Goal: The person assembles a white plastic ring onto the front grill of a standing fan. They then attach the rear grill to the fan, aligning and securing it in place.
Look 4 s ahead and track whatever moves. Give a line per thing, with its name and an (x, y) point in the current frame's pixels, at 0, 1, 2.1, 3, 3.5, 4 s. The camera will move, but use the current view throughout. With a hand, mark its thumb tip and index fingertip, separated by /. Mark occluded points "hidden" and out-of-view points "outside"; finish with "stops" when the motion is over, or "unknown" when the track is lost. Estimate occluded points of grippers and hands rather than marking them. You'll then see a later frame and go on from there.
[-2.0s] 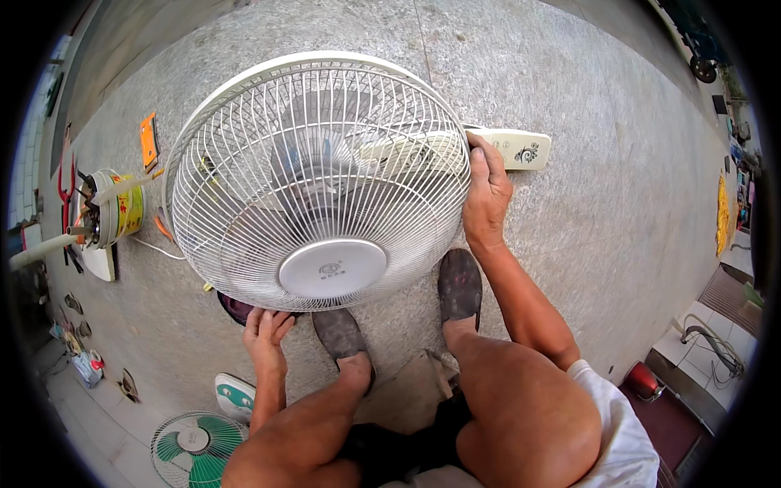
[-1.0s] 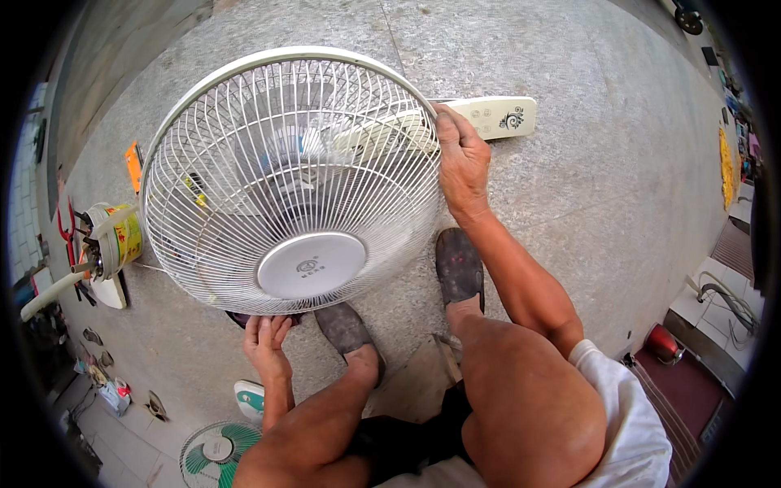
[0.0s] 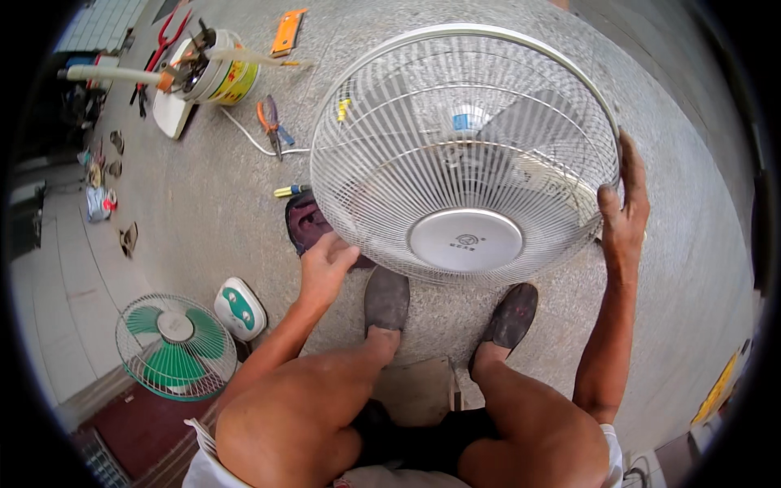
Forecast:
white wire front fan grill: (465, 161) (437, 173) (453, 165) (482, 167) (486, 164) (483, 160)
left hand: (353, 247)/(348, 230) (361, 235)/(349, 213) (369, 233)/(357, 214) (360, 225)/(351, 214) (363, 236)/(363, 218) (332, 193)/(336, 177)
right hand: (596, 188)/(623, 135) (514, 123)/(534, 25) (589, 165)/(596, 131) (567, 266)/(557, 268) (567, 269)/(553, 260) (563, 265)/(552, 250)

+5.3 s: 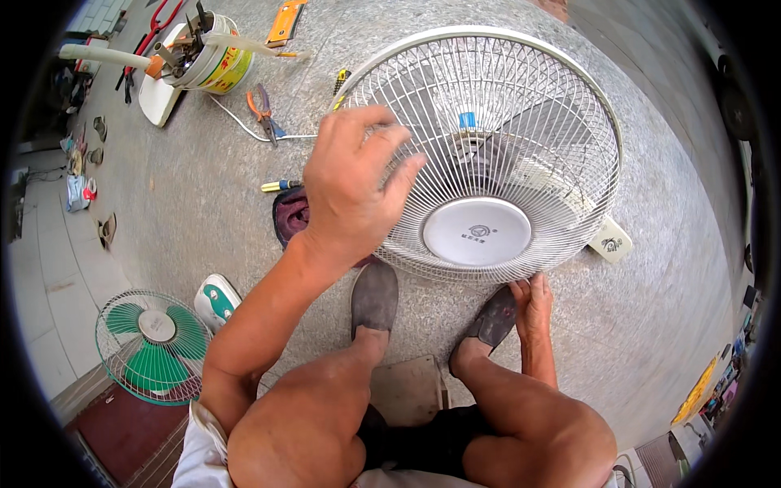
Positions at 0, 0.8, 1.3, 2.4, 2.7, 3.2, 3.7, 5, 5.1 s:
white wire front fan grill: (473, 160) (480, 160) (480, 159) (475, 158) (476, 159) (466, 160) (465, 164) (490, 161) (494, 164)
left hand: (409, 160)/(404, 120) (424, 103)/(414, 91) (401, 81)/(407, 90) (375, 84)/(390, 92) (369, 87)/(385, 92) (420, 116)/(409, 92) (414, 111)/(411, 92) (514, 28)/(487, 22) (514, 28)/(490, 21)
right hand: (539, 270)/(529, 264) (533, 270)/(527, 260) (530, 271)/(525, 259) (527, 271)/(520, 263) (530, 272)/(522, 264) (537, 269)/(527, 261) (547, 269)/(538, 259) (520, 263)/(516, 253) (519, 263)/(517, 252)

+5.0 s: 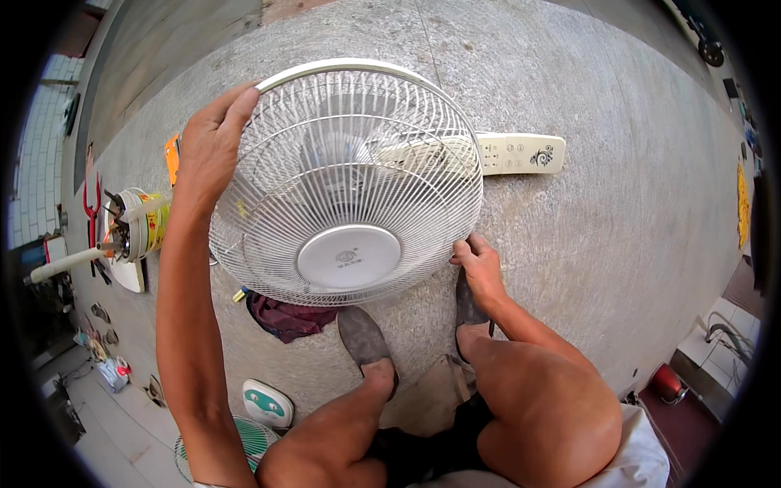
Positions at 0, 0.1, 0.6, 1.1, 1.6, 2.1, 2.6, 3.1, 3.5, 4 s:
white wire front fan grill: (347, 187) (351, 186) (355, 186) (352, 187) (352, 187) (350, 186) (351, 184) (333, 189) (327, 192) (327, 195)
cream standing fan body with blades and rear grill: (388, 159) (388, 159) (388, 159) (388, 159) (388, 159) (389, 158) (384, 144) (347, 128) stops
left hand: (255, 91)/(255, 90) (256, 90)/(256, 88) (292, 179)/(251, 89) (282, 148)/(268, 101) (265, 142)/(270, 125) (295, 128)/(273, 65) (275, 144)/(241, 87) (237, 180)/(197, 151) (235, 181)/(199, 148) (228, 194)/(197, 153)
right hand: (457, 239)/(458, 227) (456, 240)/(459, 227) (464, 229)/(465, 219) (467, 229)/(466, 219) (468, 229)/(466, 220) (466, 229)/(464, 219) (461, 201)/(465, 192) (444, 130)/(447, 126) (439, 134)/(442, 130) (441, 137)/(445, 131)

